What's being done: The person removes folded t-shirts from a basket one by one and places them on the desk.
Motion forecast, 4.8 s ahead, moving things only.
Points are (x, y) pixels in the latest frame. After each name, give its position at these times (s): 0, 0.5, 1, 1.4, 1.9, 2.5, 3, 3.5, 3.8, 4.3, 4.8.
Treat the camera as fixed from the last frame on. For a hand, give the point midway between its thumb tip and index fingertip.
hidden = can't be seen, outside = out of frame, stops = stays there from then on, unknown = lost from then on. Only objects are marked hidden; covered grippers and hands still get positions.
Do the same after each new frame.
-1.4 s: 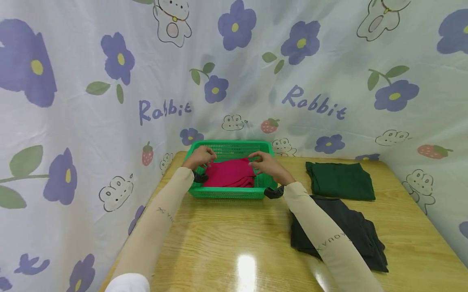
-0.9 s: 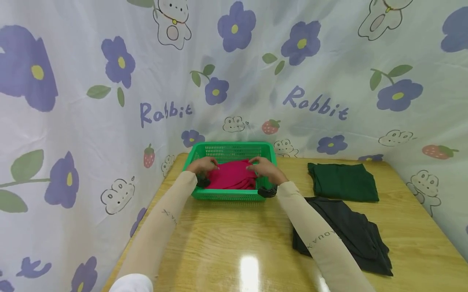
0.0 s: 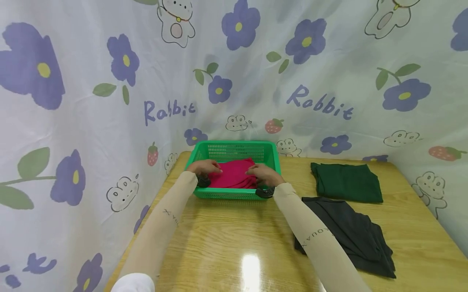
folded magenta t-shirt: (233, 174) (233, 177) (233, 177) (234, 177) (233, 172) (237, 167) (244, 166) (252, 167) (259, 167) (271, 171) (285, 175)
left hand: (213, 170) (217, 173) (217, 177) (218, 176) (214, 169) (214, 163) (221, 162) (229, 164) (234, 166) (244, 169) (258, 175)
right hand: (239, 173) (236, 174) (234, 176) (235, 177) (236, 171) (242, 165) (250, 163) (260, 164) (268, 165) (278, 168) (293, 173)

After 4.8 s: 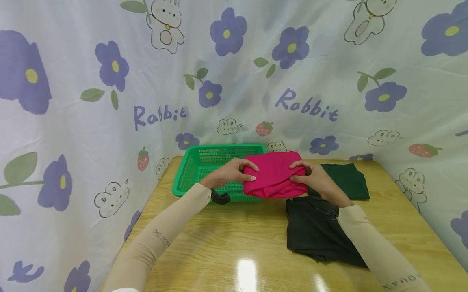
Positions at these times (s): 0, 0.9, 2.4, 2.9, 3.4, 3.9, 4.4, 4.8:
folded magenta t-shirt: (275, 175) (296, 183) (339, 201) (355, 205) (377, 213) (390, 219) (404, 232) (401, 233)
left hand: (249, 176) (271, 186) (315, 204) (332, 208) (353, 216) (367, 222) (382, 232) (380, 232)
right hand: (283, 174) (305, 182) (350, 201) (367, 206) (389, 215) (401, 218) (416, 230) (414, 232)

